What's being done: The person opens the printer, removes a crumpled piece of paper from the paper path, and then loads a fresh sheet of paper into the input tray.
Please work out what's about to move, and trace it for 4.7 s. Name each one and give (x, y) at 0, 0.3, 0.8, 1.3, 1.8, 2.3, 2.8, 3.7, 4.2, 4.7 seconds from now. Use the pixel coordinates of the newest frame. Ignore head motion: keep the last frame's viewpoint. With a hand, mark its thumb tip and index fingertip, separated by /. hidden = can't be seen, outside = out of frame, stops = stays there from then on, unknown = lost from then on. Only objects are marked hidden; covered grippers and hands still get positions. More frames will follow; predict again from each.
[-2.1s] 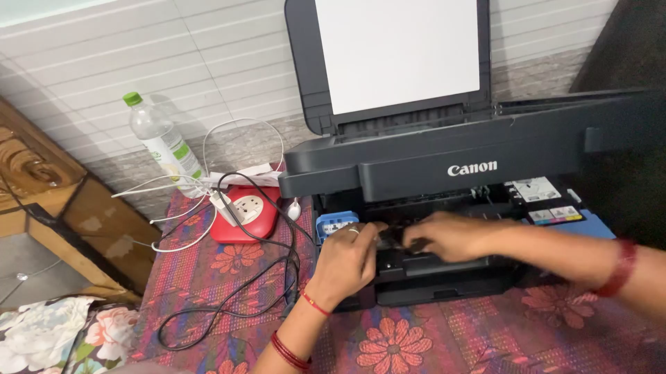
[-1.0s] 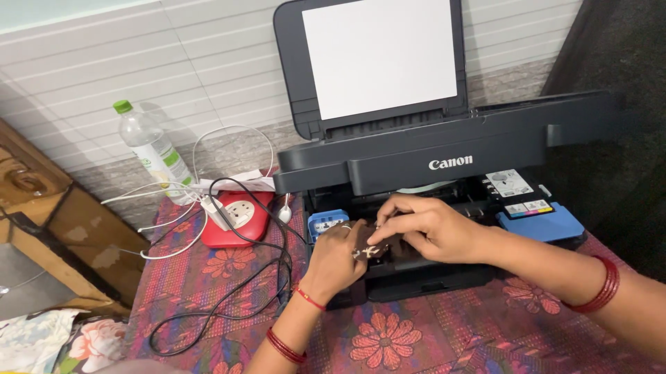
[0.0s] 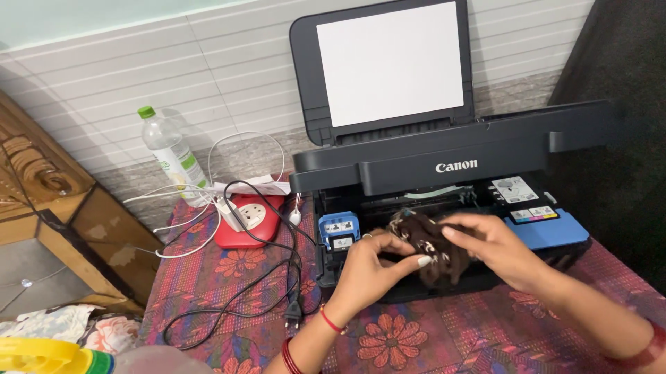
dark brown patterned cloth: (432, 247) (455, 283) (505, 314) (486, 328) (503, 337) (479, 310) (496, 307) (483, 355) (483, 337) (490, 330)
left hand: (421, 262)/(409, 254) (429, 274)/(431, 255) (433, 306)/(440, 296) (432, 329)/(434, 312) (461, 315)/(469, 331) (446, 295)/(432, 278) (458, 310)/(441, 276) (434, 311)/(423, 293) (407, 337)/(418, 318) (431, 351)/(445, 334)
right hand: (447, 233)/(433, 232) (485, 278)/(476, 280) (547, 280)/(540, 283) (528, 336)/(487, 306) (517, 349)/(474, 285) (528, 296)/(520, 288) (543, 298)/(532, 261) (526, 305)/(532, 284) outside outside/(484, 356)

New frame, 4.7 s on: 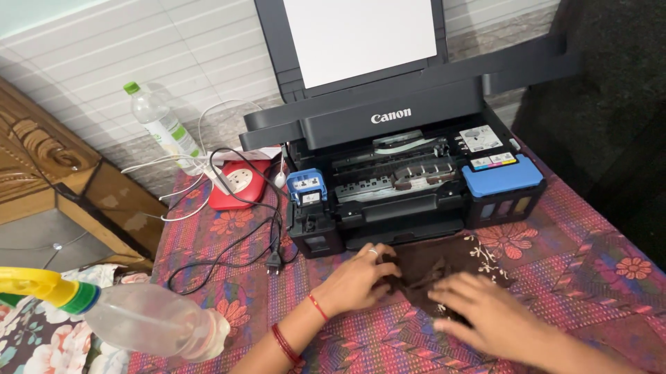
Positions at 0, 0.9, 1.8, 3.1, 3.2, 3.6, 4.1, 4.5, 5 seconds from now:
dark brown patterned cloth: (439, 270) (451, 274) (464, 293) (429, 258) (426, 241) (393, 163) (343, 177) (351, 176) (361, 174)
left hand: (385, 289)/(397, 274) (423, 259)/(411, 242) (441, 310)/(452, 287) (427, 246)/(427, 245) (408, 228)/(406, 220) (347, 188)/(346, 184) (362, 209)/(355, 199) stops
right hand: (438, 324)/(434, 293) (467, 246)/(468, 230) (486, 324)/(459, 262) (433, 265)/(419, 217) (438, 246)/(422, 216) (399, 162)/(393, 143) (336, 161)/(336, 162) (341, 161)/(342, 160) (361, 158)/(365, 163)

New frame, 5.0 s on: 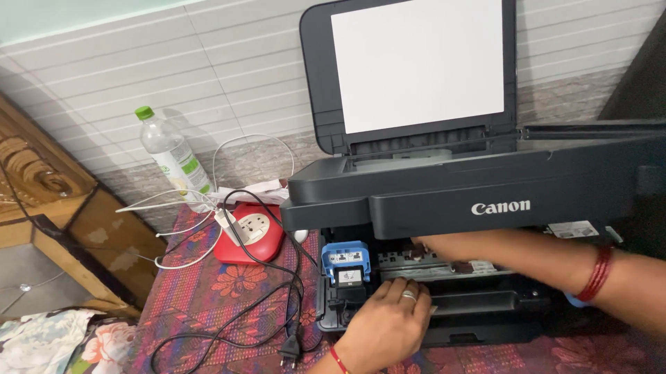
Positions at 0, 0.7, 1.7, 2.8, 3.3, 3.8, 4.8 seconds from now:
dark brown patterned cloth: (416, 250) (430, 266) (429, 243) hidden hidden hidden hidden
left hand: (429, 313)/(421, 291) (410, 284)/(400, 250) (386, 265)/(389, 252) (389, 270)/(392, 256) (388, 272)/(392, 256) (381, 268)/(382, 252) (387, 270)/(388, 256)
right hand: (419, 231)/(421, 236) (435, 265)/(415, 248) (428, 243)/(434, 234) (412, 223)/(412, 223) (417, 242)/(422, 238) (396, 252)/(397, 246) (400, 261)/(395, 248)

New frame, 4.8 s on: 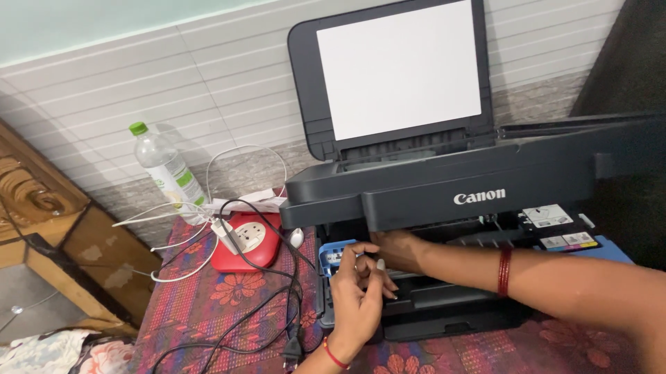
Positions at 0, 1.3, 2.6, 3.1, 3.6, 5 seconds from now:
left hand: (377, 264)/(376, 250) (387, 270)/(386, 258) (387, 270)/(387, 257) (374, 266)/(378, 252) (378, 265)/(381, 255) (427, 315)/(428, 299)
right hand: (390, 258)/(385, 246) (467, 225)/(466, 219) (425, 225)/(426, 231) (424, 223)/(425, 222) (397, 240)/(402, 244) (446, 194)/(444, 192)

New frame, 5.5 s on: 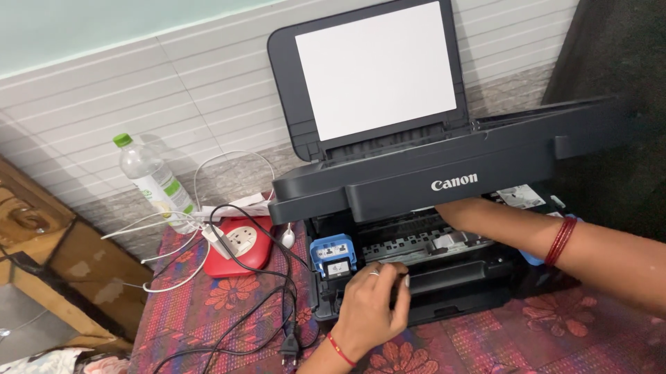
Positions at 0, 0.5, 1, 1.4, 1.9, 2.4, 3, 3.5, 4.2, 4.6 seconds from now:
dark brown patterned cloth: hidden hidden hidden hidden hidden hidden (416, 238) (404, 256) hidden hidden
left hand: (404, 280)/(401, 274) (384, 266)/(384, 258) (383, 265)/(382, 257) (380, 265)/(381, 256) stops
right hand: (435, 195)/(431, 189) (394, 234)/(389, 230) (425, 183)/(426, 184) (398, 241)/(392, 237) (379, 254)/(369, 245) (468, 212)/(461, 213) (437, 253)/(419, 244) (412, 258)/(397, 259) (357, 192)/(359, 194) (398, 175)/(401, 178)

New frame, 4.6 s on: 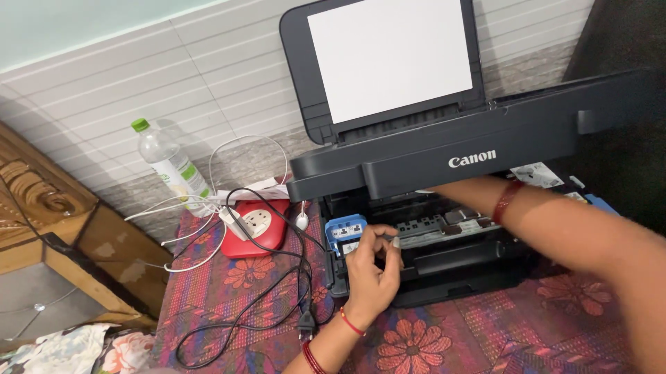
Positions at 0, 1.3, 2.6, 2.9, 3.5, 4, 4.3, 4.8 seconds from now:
dark brown patterned cloth: hidden (352, 184) hidden (521, 145) (511, 177) (552, 233) (532, 260) (491, 250)
left hand: (392, 243)/(393, 234) (421, 275)/(420, 260) (419, 267)/(419, 255) (422, 268)/(422, 257) (424, 270)/(424, 257) (423, 270)/(422, 260) (425, 270)/(424, 258) (421, 259)/(418, 251)
right hand: (412, 157)/(415, 161) (358, 191)/(346, 184) (487, 144)/(484, 140) (538, 155)/(506, 145) (536, 177)/(515, 165) (580, 266)/(563, 241) (553, 283)/(540, 265) (521, 270)/(504, 250)

